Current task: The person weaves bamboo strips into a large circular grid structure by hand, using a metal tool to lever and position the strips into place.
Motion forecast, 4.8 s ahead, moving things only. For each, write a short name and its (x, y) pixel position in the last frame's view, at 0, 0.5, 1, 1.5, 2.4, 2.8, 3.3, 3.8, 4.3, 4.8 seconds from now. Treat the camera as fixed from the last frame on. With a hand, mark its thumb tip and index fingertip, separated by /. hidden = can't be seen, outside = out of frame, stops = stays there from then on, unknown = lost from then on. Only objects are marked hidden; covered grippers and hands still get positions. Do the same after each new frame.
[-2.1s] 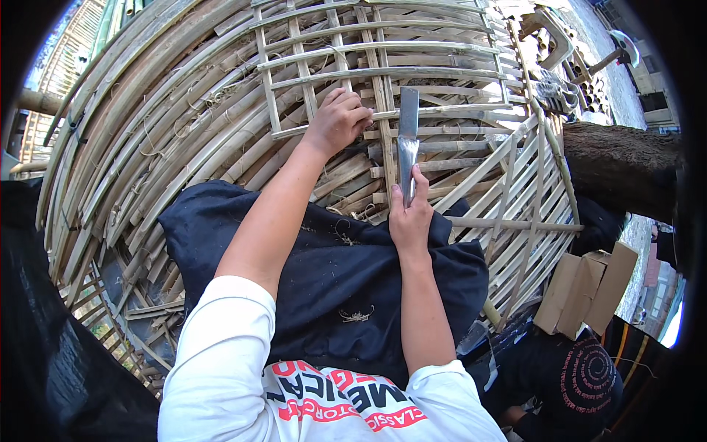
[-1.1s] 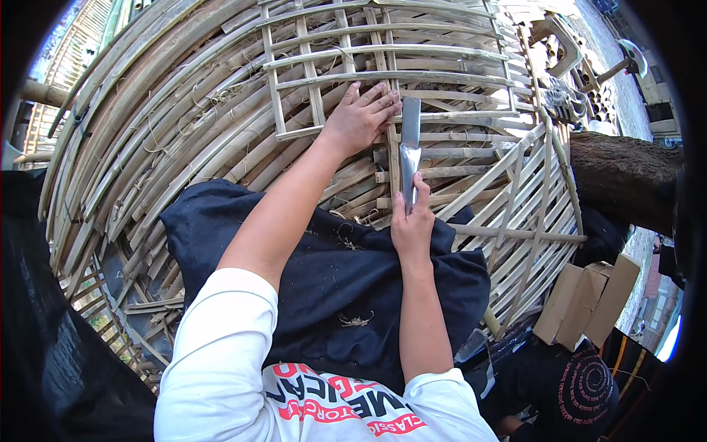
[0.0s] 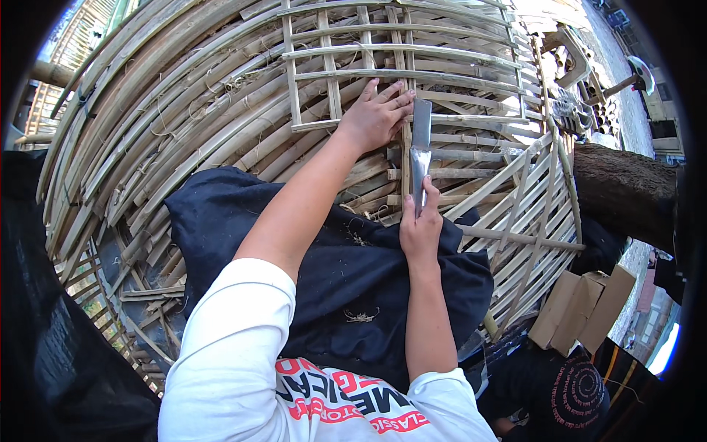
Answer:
metal knife with steel handle: (421, 152) (421, 153) (440, 147) (439, 148) (435, 147) (429, 150) (430, 154) (429, 151) (431, 150) (431, 157)
right hand: (410, 197)/(426, 179) (412, 196)/(426, 177) (421, 195)/(438, 177) (422, 192)/(440, 174) (419, 190)/(438, 172) (414, 196)/(432, 177) (414, 198)/(433, 178) (414, 195)/(433, 175) (415, 194)/(434, 174) (414, 203)/(434, 181)

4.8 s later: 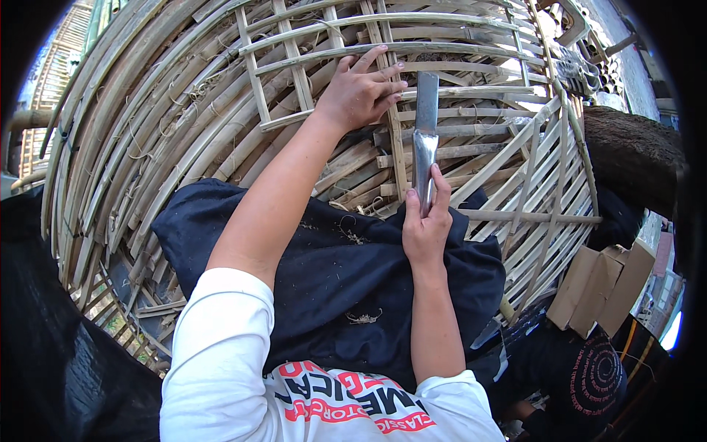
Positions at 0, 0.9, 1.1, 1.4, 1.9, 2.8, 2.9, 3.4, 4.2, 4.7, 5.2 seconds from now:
metal knife with steel handle: (425, 138) (456, 127) (457, 126) (453, 127) (418, 142) (423, 138) (424, 139) (418, 140) (422, 139) (429, 134) (421, 130)
bamboo lattice panel: (376, 19) (356, 24) (358, 21) (355, 25) (376, 27) (377, 18) stops
right hand: (411, 192)/(432, 166) (432, 170)/(455, 150) (433, 170)/(452, 152) (430, 173)/(452, 151) (407, 195)/(427, 166) (413, 191)/(429, 166) (414, 192)/(430, 167) (412, 193)/(427, 172) stops

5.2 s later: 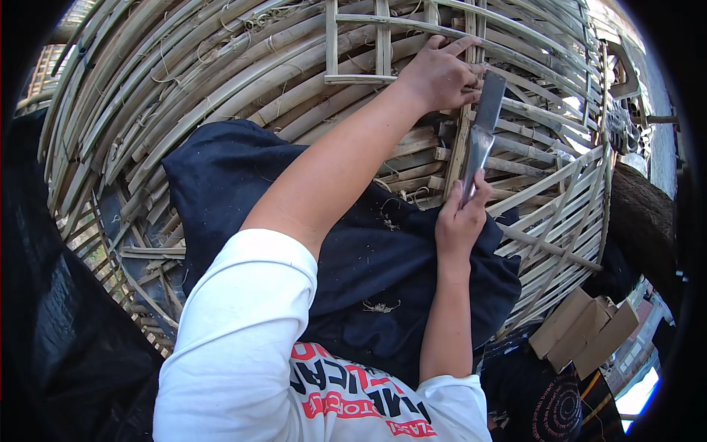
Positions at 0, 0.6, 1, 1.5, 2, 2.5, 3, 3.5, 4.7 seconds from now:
metal knife with steel handle: (482, 135) (492, 141) (481, 137) (489, 141) (484, 137) (483, 133) (492, 140) (489, 139) (497, 138)
bamboo lattice panel: (473, 10) (468, 16) (461, 23) (381, 44) (383, 56) (378, 58) (377, 63) stops

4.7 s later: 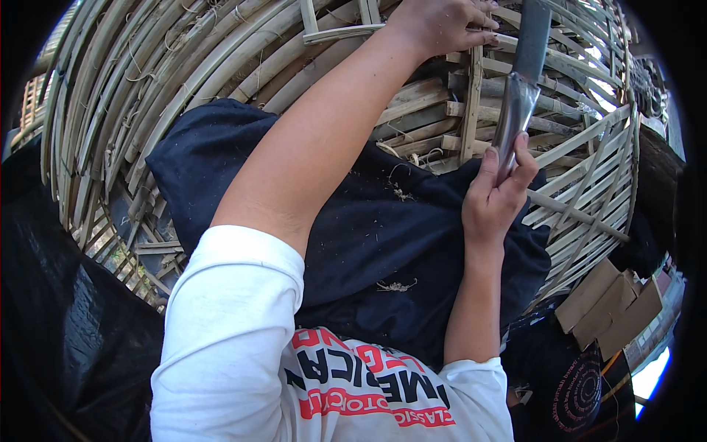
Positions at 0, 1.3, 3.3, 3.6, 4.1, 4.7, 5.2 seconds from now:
metal knife with steel handle: (521, 85) (521, 84) (510, 79) (517, 96) (544, 119) (535, 115) (537, 121)
bamboo lattice panel: (370, 11) (373, 16) outside outside outside outside outside
left hand: (490, 30)/(486, 17) (487, 28)/(486, 15) (477, 44)/(486, 19) (471, 41)/(489, 22) (478, 40)/(496, 23) stops
right hand: (489, 143)/(507, 127) (482, 135)/(502, 120) (486, 127)/(509, 116) (489, 141)/(509, 131) (507, 166)/(527, 153) (511, 162)/(525, 147) (503, 156)/(520, 144)

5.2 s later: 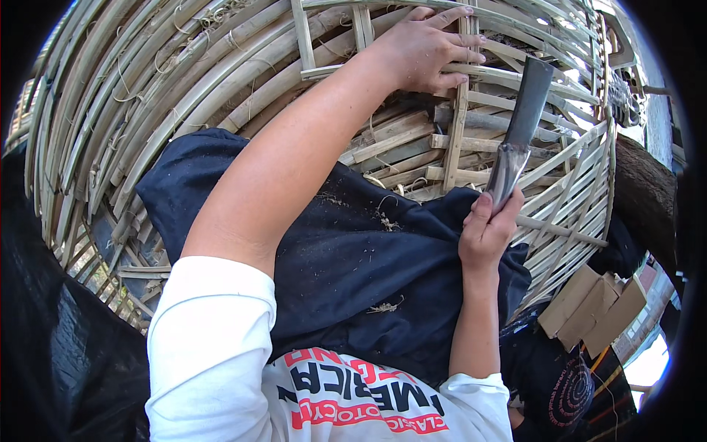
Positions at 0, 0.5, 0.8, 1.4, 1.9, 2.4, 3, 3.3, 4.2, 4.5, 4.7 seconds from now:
metal knife with steel handle: (514, 150) (492, 128) (503, 123) (493, 108) (494, 99) (520, 44) (515, 39) (516, 44) stops
bamboo lattice panel: (464, 3) (467, 10) (463, 6) outside outside outside outside outside outside stops
left hand: (461, 76)/(478, 54) (460, 71)/(472, 53) (456, 69)/(472, 52) (440, 65)/(472, 47) (420, 62)/(409, 39) (427, 68)/(429, 55) (456, 58)/(474, 19) (445, 72)/(465, 41) (451, 74)/(454, 55) (454, 73)/(453, 63) (455, 75)/(457, 65)
right hand: (481, 186)/(498, 172) (475, 176)/(487, 167) (482, 166)/(482, 162) (473, 143)/(472, 146) (477, 133)/(472, 134) (488, 65)/(501, 76) (477, 62)/(495, 73) stops

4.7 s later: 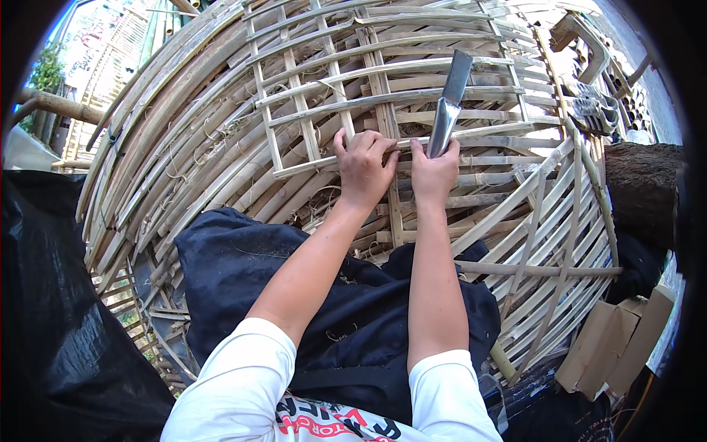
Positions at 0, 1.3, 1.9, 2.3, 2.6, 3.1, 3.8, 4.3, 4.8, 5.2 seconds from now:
metal knife with steel handle: (447, 106) (446, 121) (427, 184) (420, 183) (420, 183) (417, 180) (435, 123) (451, 126) (444, 123) (436, 127)
right hand: (414, 140)/(439, 141) (421, 154)/(442, 150) (420, 221)/(439, 209) (418, 217)/(436, 207) (417, 217)/(435, 209) (414, 213)/(432, 207) (412, 167)/(422, 160) (411, 164)/(422, 151) (410, 164)/(420, 149) (405, 164)/(416, 153)

